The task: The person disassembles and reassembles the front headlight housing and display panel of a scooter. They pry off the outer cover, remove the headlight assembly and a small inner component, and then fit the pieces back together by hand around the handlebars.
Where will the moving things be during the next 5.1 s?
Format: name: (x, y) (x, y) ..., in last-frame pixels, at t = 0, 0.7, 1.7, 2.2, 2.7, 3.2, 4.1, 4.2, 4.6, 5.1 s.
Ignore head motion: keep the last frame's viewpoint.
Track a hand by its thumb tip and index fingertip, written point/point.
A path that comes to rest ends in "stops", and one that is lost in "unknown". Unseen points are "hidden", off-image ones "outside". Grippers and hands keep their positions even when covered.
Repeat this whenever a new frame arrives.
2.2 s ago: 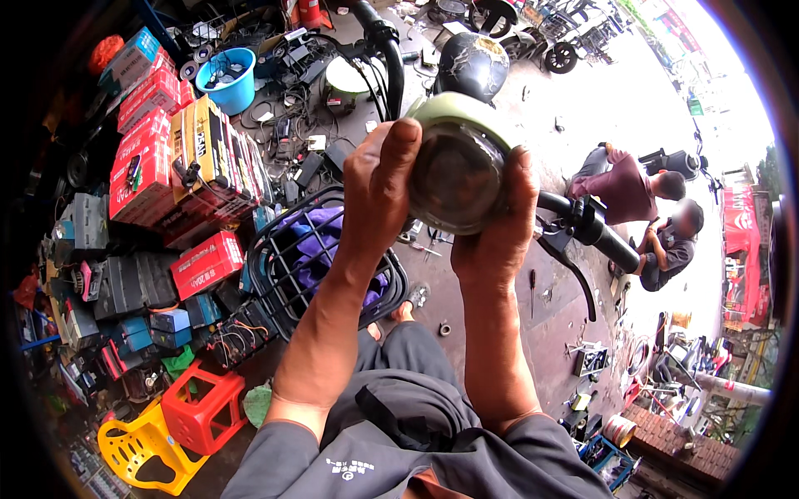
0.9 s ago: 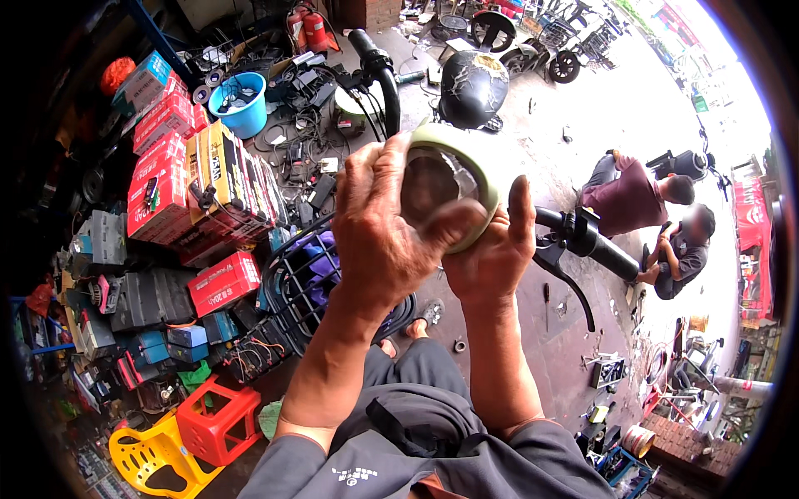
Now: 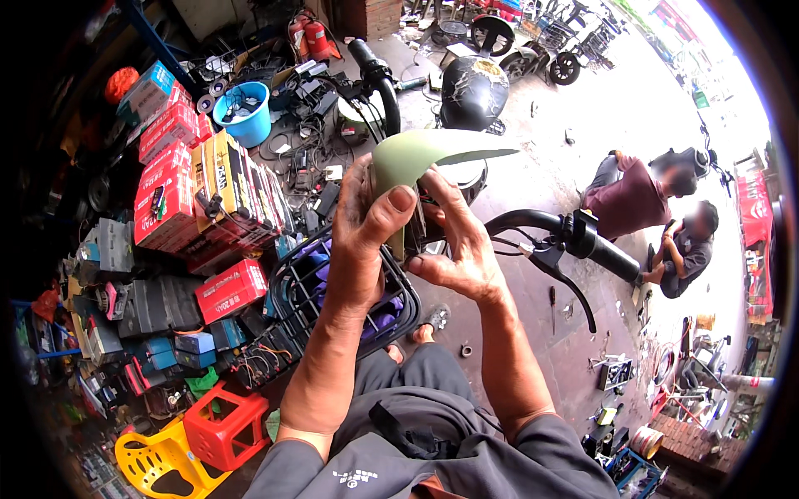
pale green headlight cover: (415, 165) (426, 169) (426, 173) (431, 166) (427, 161) (424, 163) (426, 169) stops
round headlight assembly: (397, 215) (376, 199) (389, 204) (409, 203) (429, 190) (422, 195) (422, 207) (425, 207) (431, 219) (426, 221)
left hand: (405, 187)/(396, 154) (438, 250)/(337, 138) (446, 231)/(355, 162) (453, 226)/(366, 157) (377, 168)/(382, 152) (366, 172)/(384, 157) (364, 162)/(387, 173) (374, 163)/(387, 174) (383, 175)/(398, 184) (367, 158)/(397, 176)
right hand: (412, 270)/(419, 167) (444, 156)/(425, 169) (449, 208)/(446, 181) (436, 208)/(444, 173) (477, 186)/(463, 163) (476, 191)/(461, 167) (471, 212)/(451, 192) (475, 208)/(450, 186) (512, 197)/(457, 181) (505, 187)/(460, 173)

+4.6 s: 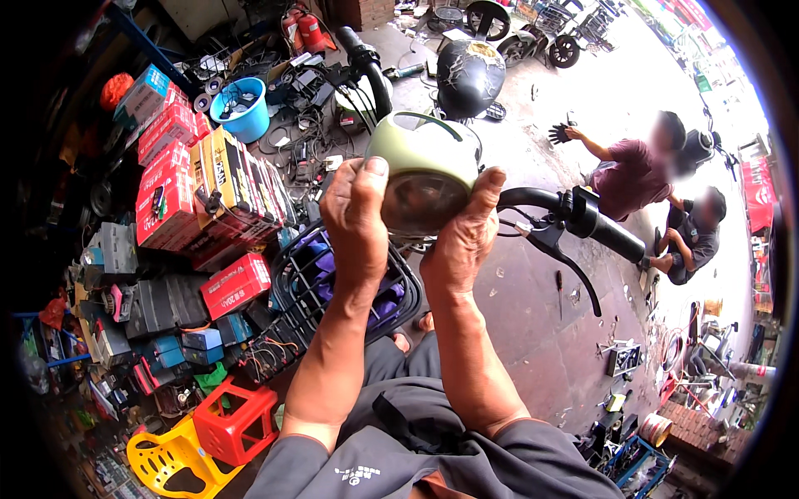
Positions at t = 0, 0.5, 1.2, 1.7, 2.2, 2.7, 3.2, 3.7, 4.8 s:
pale green headlight cover: (424, 156) (420, 154) (420, 155) (419, 156) (415, 166) (367, 170) (369, 182) (405, 181) (432, 172)
round headlight assembly: (422, 201) (417, 203) (414, 203) (409, 200) (397, 209) (376, 219) (376, 220) hidden hidden
left hand: (369, 158)/(387, 166) (352, 141)/(386, 158) (350, 137)/(391, 149) (351, 131)/(384, 151) (346, 138)/(379, 150) (309, 183)/(347, 171) (308, 196)/(345, 175) (346, 193)/(348, 169) (417, 174)/(396, 145)
right hand: (506, 175)/(450, 162) (499, 165)/(452, 154) (502, 159)/(449, 155) (487, 167)/(448, 157) (425, 181)/(434, 170) (364, 259)/(410, 218) (377, 273)/(395, 246) (398, 250)/(415, 232) (460, 132)/(457, 164)

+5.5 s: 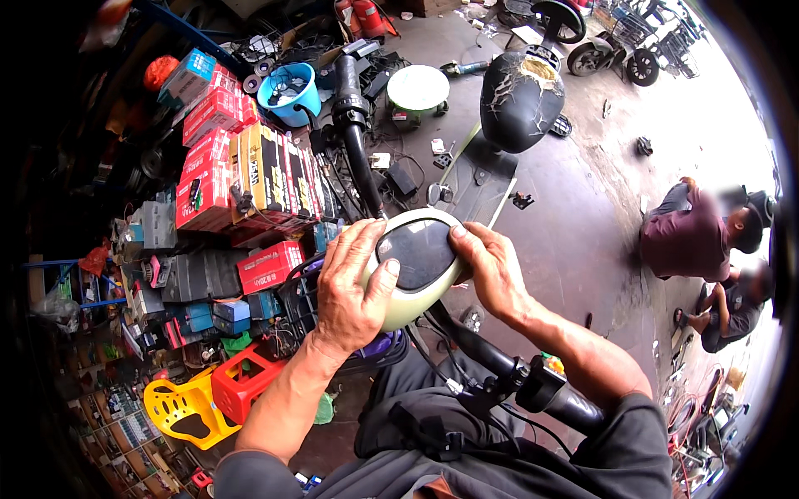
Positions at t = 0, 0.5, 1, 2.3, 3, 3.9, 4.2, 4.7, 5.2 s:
pale green headlight cover: (412, 269) (402, 269) (405, 270) (419, 257) (400, 266) (402, 265) (410, 258) (423, 251) (427, 253)
left hand: (389, 261)/(380, 225) (386, 221)/(390, 228) (421, 300)/(386, 210) (408, 300)/(394, 202) (401, 205)/(406, 226) (402, 188)/(407, 220) (357, 181)/(377, 199) (405, 336)/(374, 279) (439, 315)/(348, 244)
right hand: (457, 227)/(447, 249) (451, 219)/(443, 225) (445, 228)/(434, 222) (424, 267)/(435, 229) (436, 260)/(436, 223) (441, 255)/(441, 221) (453, 247)/(446, 217) (480, 241)/(464, 207) (470, 217)/(463, 185)

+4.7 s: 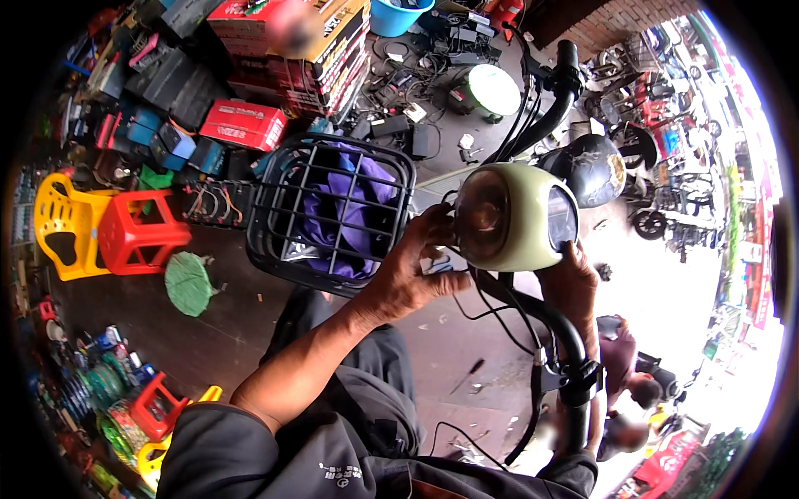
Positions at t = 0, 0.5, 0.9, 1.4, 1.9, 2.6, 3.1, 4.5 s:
pale green headlight cover: (522, 217) (532, 222) (526, 233) (528, 236) (530, 233) (533, 240) (528, 254) (500, 233)
round headlight assembly: (482, 216) (503, 227) (507, 237) (512, 243) (514, 245) (515, 255) (494, 266) (484, 232)
left hand: (469, 281)/(448, 204) (512, 280)/(495, 157) (504, 296)/(467, 187) (468, 251)/(477, 224) (468, 251)/(482, 235) (456, 313)/(472, 248) (456, 301)/(465, 239) (436, 288)/(463, 236)
right hand: (570, 246)/(552, 211) (583, 224)/(573, 198) (565, 173)/(548, 195) (550, 176)/(547, 194) (567, 169)/(554, 205) (595, 197)/(582, 207) (620, 192)/(598, 239) (566, 166)/(570, 210)

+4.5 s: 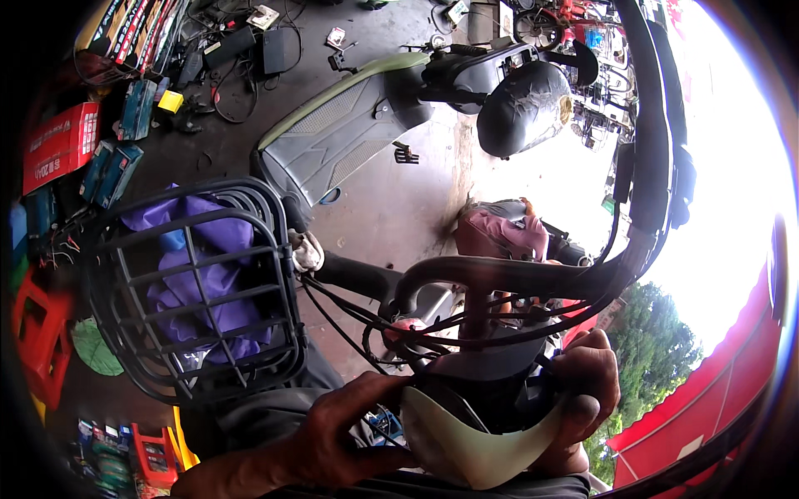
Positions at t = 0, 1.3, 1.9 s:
round headlight assembly: (456, 424) (464, 419) (463, 408)
left hand: (409, 467)/(413, 380) (416, 480)/(421, 389) (411, 477)/(394, 385)
right hand: (589, 410)/(560, 361) (526, 420)/(564, 384) (541, 440)/(568, 359)

